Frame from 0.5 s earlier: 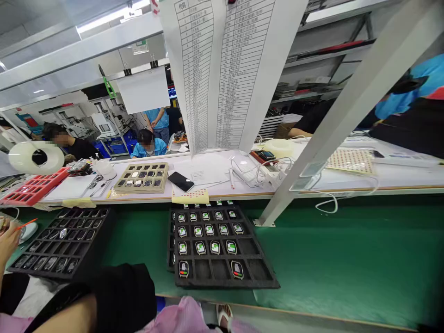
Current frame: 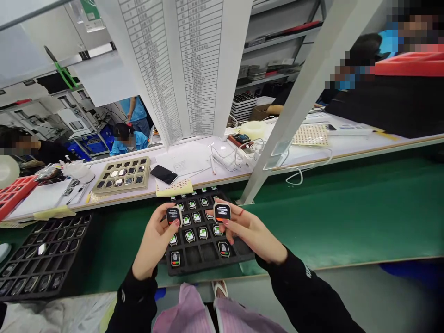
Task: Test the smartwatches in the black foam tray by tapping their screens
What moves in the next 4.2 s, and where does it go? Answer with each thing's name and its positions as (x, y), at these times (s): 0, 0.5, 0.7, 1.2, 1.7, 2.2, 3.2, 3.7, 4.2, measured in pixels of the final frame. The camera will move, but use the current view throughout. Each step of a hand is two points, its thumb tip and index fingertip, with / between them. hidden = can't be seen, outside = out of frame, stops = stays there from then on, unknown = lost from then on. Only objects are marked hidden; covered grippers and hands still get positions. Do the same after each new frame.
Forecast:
square smartwatch: (173, 216) (199, 211) (198, 210) (205, 204) (207, 201) (212, 193) (210, 197) (200, 209) (196, 218)
square smartwatch: (222, 212) (226, 210) (229, 210) (242, 211) (254, 206) (274, 192) (251, 210) (229, 213) (221, 217)
left hand: (180, 218)/(175, 205) (202, 217)/(200, 203) (205, 217)/(199, 202) (203, 205)/(203, 193) (212, 208)/(208, 192) (222, 202)/(215, 182) (213, 198)/(211, 186) (210, 218)/(201, 199) (202, 222)/(196, 210)
right hand: (221, 217)/(213, 197) (221, 210)/(216, 203) (230, 206)/(219, 201) (248, 202)/(231, 199) (260, 197)/(239, 192) (271, 202)/(256, 176) (252, 207)/(233, 195) (228, 216)/(213, 199) (220, 226)/(209, 207)

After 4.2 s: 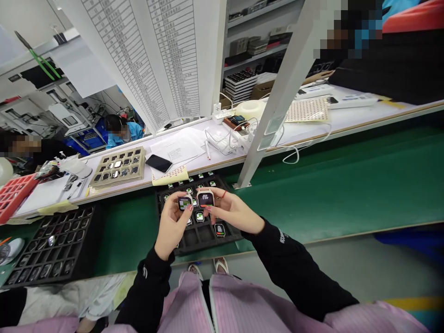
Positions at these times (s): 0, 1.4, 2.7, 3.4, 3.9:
square smartwatch: (185, 203) (191, 236) stops
square smartwatch: (205, 199) (205, 232) stops
square smartwatch: hidden (175, 225) (188, 218) (192, 220) (193, 223)
left hand: (190, 205)/(185, 195) (178, 227)/(171, 218) (194, 225)/(188, 212) (187, 216)/(192, 212) (190, 222)/(193, 215)
right hand: (205, 208)/(197, 191) (214, 210)/(214, 212) (201, 210)/(201, 210) (207, 211)/(202, 210) (205, 217)/(204, 214)

